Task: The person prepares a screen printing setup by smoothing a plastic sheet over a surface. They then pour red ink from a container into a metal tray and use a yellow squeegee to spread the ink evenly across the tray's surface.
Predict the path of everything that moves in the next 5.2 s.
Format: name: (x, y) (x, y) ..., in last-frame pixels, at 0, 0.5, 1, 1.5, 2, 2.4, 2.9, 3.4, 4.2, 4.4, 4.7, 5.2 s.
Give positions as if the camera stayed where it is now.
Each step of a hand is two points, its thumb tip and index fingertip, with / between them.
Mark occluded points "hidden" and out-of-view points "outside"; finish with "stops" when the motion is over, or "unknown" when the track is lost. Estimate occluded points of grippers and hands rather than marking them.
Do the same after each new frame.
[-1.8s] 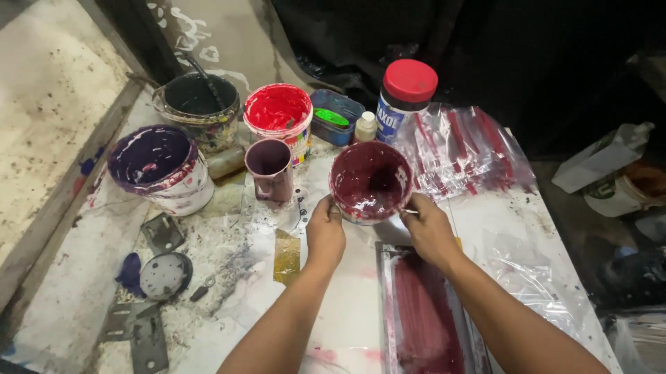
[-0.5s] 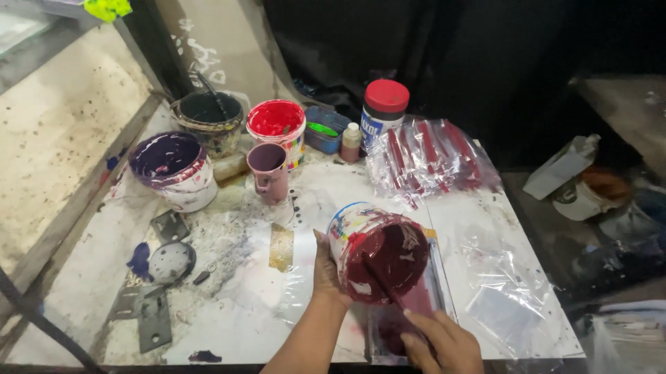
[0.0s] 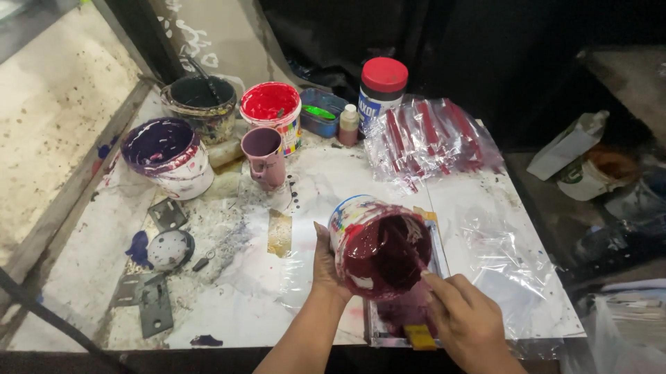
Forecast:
maroon ink bucket: (380, 248) (378, 249) (378, 254) (377, 256) (377, 255) (378, 255) (373, 253) (369, 255) (367, 258) stops
ink-coated stirring stick: (421, 270) (410, 292) (424, 278) (417, 279) (401, 292) (426, 274) (425, 272) (399, 286) (402, 303) (420, 282) (423, 280) (418, 274)
left hand: (318, 224)/(363, 216) (324, 222)/(359, 219) (327, 224)/(356, 223) (327, 225)/(351, 225) (328, 223)/(352, 225) (331, 225)/(355, 225) (325, 223)/(346, 222) (317, 225)/(341, 223) stops
right hand: (429, 293)/(427, 275) (417, 313)/(410, 297) (431, 301)/(430, 285) (438, 306)/(431, 286) (428, 313)/(415, 296) (436, 296)/(431, 271) (432, 300)/(432, 278) (428, 304)/(413, 289) (414, 316)/(406, 303) (426, 305)/(418, 289) (435, 298)/(429, 276) (435, 303)/(429, 281)

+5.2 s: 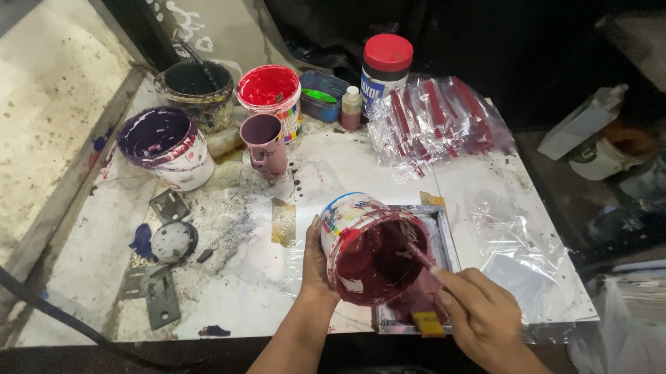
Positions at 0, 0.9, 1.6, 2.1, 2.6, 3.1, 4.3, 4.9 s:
ink-coated stirring stick: (427, 262) (402, 287) (407, 283) (411, 289) (429, 266) (403, 286) (412, 290) (416, 293)
right hand: (445, 291)/(439, 269) (422, 304)/(408, 289) (437, 298)/(422, 281) (427, 305)/(415, 291) (444, 290)/(437, 271) (434, 307)/(418, 291) (429, 307)/(418, 296) (430, 309)/(420, 300)

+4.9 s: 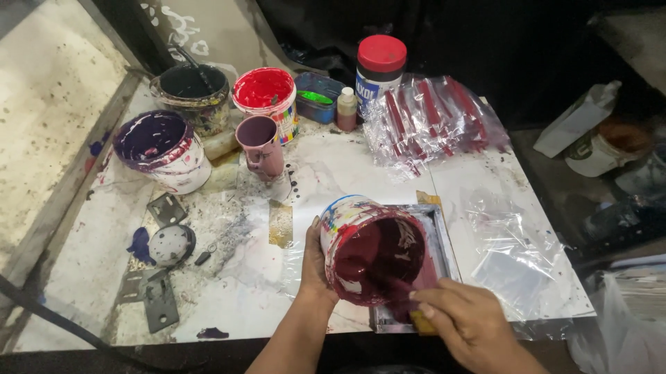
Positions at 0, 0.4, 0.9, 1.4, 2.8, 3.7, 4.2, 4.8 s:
maroon ink bucket: (373, 250) (376, 250) (377, 249) (376, 250) (378, 249) (374, 247) (369, 239) (377, 237)
ink-coated stirring stick: (410, 291) (422, 277) (420, 290) (406, 281) (411, 285) (418, 285) (408, 271) (409, 281)
left hand: (320, 217)/(348, 219) (326, 218)/(349, 219) (325, 215)/(354, 216) (325, 217)/(351, 218) (326, 218)/(354, 217) (321, 216)/(351, 217) (323, 212)/(348, 213) (330, 207)/(357, 208)
right hand: (424, 306)/(414, 298) (431, 297)/(428, 281) (430, 300)/(423, 291) (446, 294)/(423, 286) (448, 300)/(428, 287) (434, 292)/(420, 282) (444, 294)/(428, 277) (422, 299)/(411, 285)

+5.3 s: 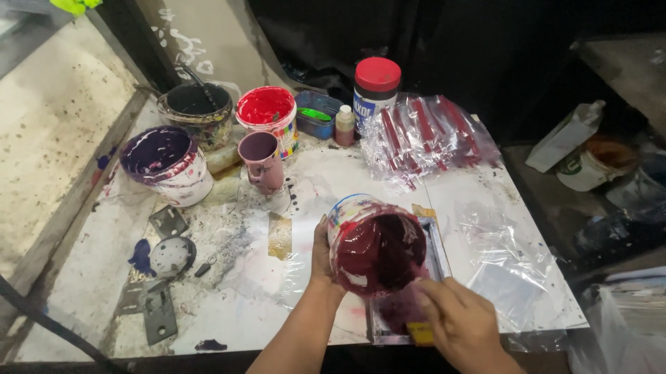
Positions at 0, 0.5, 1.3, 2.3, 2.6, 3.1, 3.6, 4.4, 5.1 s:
maroon ink bucket: (377, 244) (372, 245) (365, 241) (363, 237) (360, 234) (337, 232) (338, 236) stops
ink-coated stirring stick: (420, 279) (425, 264) (430, 258) (421, 256) (447, 241) (445, 252) (437, 259) (427, 257) (425, 258)
left hand: (329, 216)/(350, 218) (321, 217)/(345, 216) (317, 217)/(343, 212) (314, 219)/(338, 212) (312, 220)/(335, 212) (288, 226)/(309, 215) (288, 229)/(310, 217) stops
right hand: (417, 300)/(418, 286) (438, 294)/(436, 276) (485, 280)/(468, 274) (476, 272)/(457, 270) (514, 257)/(499, 257) (493, 267)/(476, 266) (473, 273)/(462, 267) (450, 271)/(442, 265) (446, 272)/(441, 265)

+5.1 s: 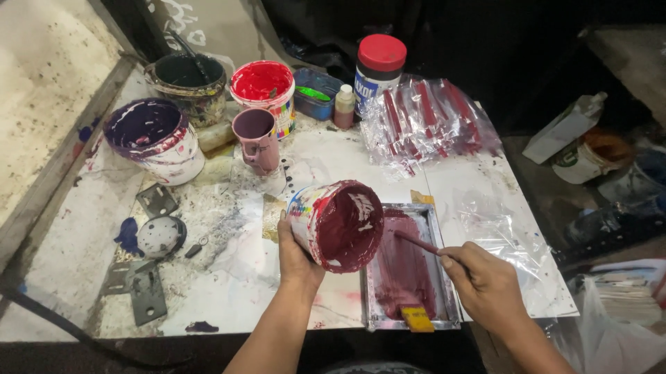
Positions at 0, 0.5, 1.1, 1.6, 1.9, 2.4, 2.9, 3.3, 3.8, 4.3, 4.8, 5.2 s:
maroon ink bucket: (336, 225) (337, 226) (336, 226) (343, 222) (348, 220) (348, 177) (339, 149) stops
ink-coated stirring stick: (426, 246) (425, 246) (426, 247) (461, 251) (390, 266) hidden hidden hidden (350, 146) stops
yellow squeegee: (417, 319) (417, 319) (417, 319) (417, 319) (417, 319) (417, 319) (417, 319) (417, 319) (416, 317) (411, 310) (418, 306) (414, 232)
left hand: (287, 214)/(310, 203) (286, 215)/(310, 204) (287, 213)/(310, 205) (290, 211)/(317, 202) (295, 207)/(321, 196) (309, 177)/(323, 180) (300, 158)/(307, 164) (300, 165)/(303, 165) (375, 293)/(369, 265) (392, 322)/(374, 279) (392, 324)/(377, 282) (394, 328)/(375, 267)
right hand: (446, 261)/(440, 254) (445, 261)/(439, 252) (448, 263)/(444, 258) (516, 293)/(500, 269) (431, 303)/(416, 234) (382, 209)/(372, 184) (372, 175)/(363, 157) (381, 176)/(378, 149) (418, 343)/(408, 313) (412, 314)/(413, 309) (422, 309)/(413, 305) (422, 232)/(419, 236)

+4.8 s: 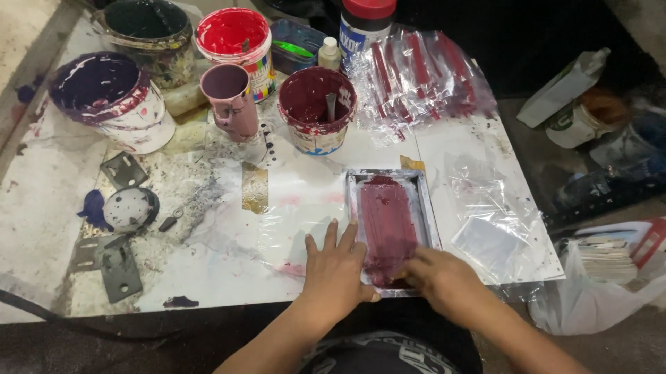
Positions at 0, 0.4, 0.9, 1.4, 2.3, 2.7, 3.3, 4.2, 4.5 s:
yellow squeegee: (404, 276) (402, 202) (386, 193) (401, 251) (382, 185) (391, 255) (391, 191) (380, 187) (380, 252)
left hand: (377, 296)/(361, 254) (379, 300)/(360, 239) (378, 299)/(360, 242) (379, 300)/(361, 241) (378, 300)/(360, 243) (378, 299)/(361, 238) (377, 299)/(359, 240) (378, 300)/(360, 239) (378, 299)/(361, 234)
right hand: (408, 280)/(398, 277) (410, 201)/(406, 206) (387, 198)/(382, 190) (403, 253)/(401, 252) (387, 187)/(386, 181) (396, 258)/(389, 251) (395, 189)/(392, 189) (384, 192)/(381, 184) (383, 259)/(379, 248)

